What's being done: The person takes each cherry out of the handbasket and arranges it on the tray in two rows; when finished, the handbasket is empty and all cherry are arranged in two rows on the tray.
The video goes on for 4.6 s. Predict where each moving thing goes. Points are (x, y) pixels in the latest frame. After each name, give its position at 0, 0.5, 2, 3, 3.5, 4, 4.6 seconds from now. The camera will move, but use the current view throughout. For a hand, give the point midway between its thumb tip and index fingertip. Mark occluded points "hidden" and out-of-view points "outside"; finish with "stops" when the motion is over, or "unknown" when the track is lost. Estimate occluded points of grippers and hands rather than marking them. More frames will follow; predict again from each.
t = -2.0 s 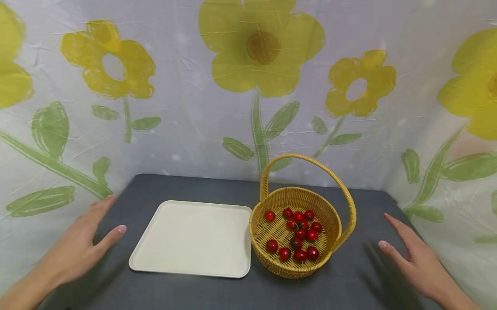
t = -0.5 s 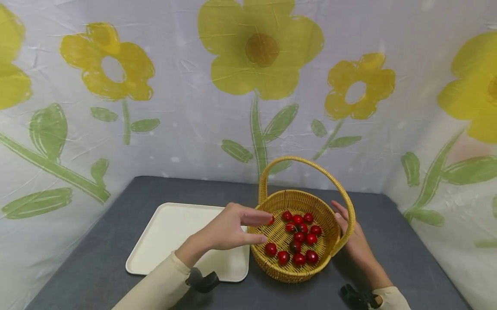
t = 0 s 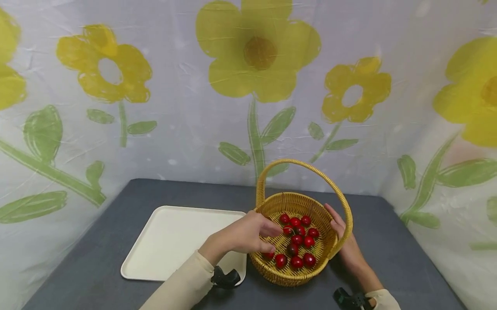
red cherry: (269, 255) (269, 253) (205, 170) (242, 205) (243, 215) (242, 217) (241, 220)
left hand: (273, 239) (263, 248) (200, 170) (238, 204) (241, 218) (241, 218) (238, 210)

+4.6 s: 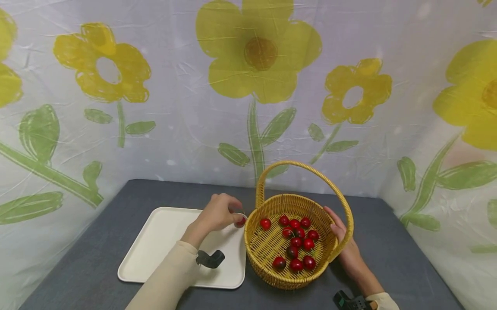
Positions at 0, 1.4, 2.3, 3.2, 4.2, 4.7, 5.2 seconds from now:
red cherry: (279, 263) (280, 262) (285, 253) (245, 228) (228, 202) (230, 215) (231, 219)
left hand: (237, 212) (271, 262) (281, 254) (242, 227) (224, 204) (228, 214) (228, 218)

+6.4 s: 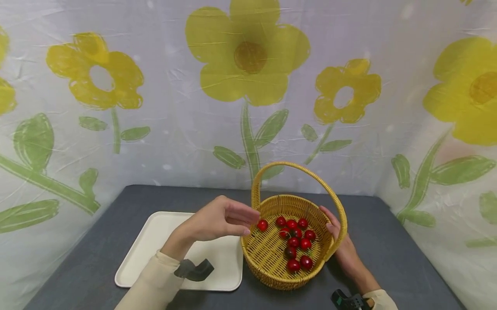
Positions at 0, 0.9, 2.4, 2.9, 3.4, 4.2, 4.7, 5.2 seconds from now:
red cherry: (294, 265) (294, 265) (277, 241) (244, 234) (186, 221) (191, 226) (206, 227) (213, 225)
left hand: (250, 224) (292, 263) (274, 240) (244, 234) (187, 222) (191, 227) (205, 228) (211, 225)

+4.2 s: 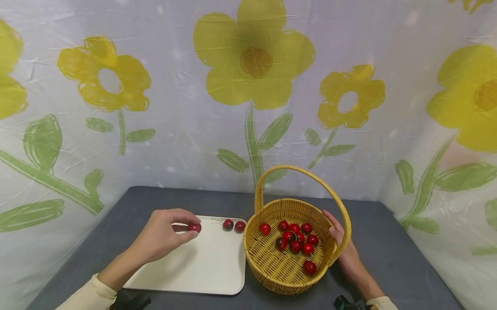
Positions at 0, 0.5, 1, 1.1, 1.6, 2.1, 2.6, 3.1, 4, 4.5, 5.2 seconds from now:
red cherry: (194, 227) (209, 229) (215, 227) (215, 228) hidden hidden hidden (210, 229) stops
left hand: (195, 228) (208, 230) (214, 227) (214, 228) (222, 221) (229, 221) (230, 224) (273, 229) (301, 266) (303, 273) (310, 258)

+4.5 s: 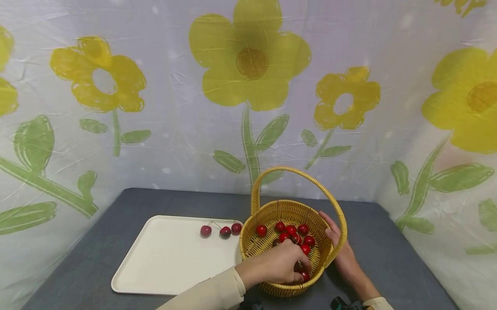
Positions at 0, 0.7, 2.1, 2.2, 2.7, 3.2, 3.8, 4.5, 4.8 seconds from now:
red cherry: (304, 276) (309, 262) (189, 229) (191, 229) (201, 232) (195, 232) stops
left hand: (300, 275) (307, 259) (187, 228) (189, 227) (199, 228) (196, 222) (244, 225) (281, 244) (276, 249)

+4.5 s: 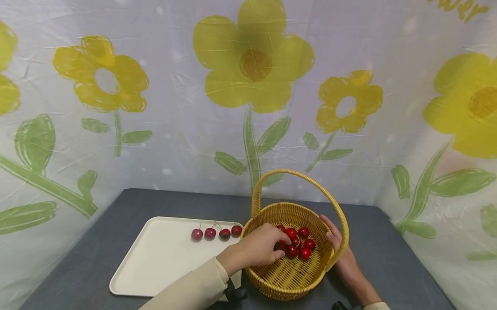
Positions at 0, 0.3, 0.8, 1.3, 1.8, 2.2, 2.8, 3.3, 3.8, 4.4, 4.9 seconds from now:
dark red cherry: (279, 247) (279, 250) (281, 257) (286, 251) (285, 243) (288, 239) (227, 228) (178, 235) (187, 236) stops
left hand: (282, 247) (277, 252) (279, 259) (284, 255) (283, 243) (284, 238) (226, 228) (177, 234) (185, 235) (187, 233) (194, 219)

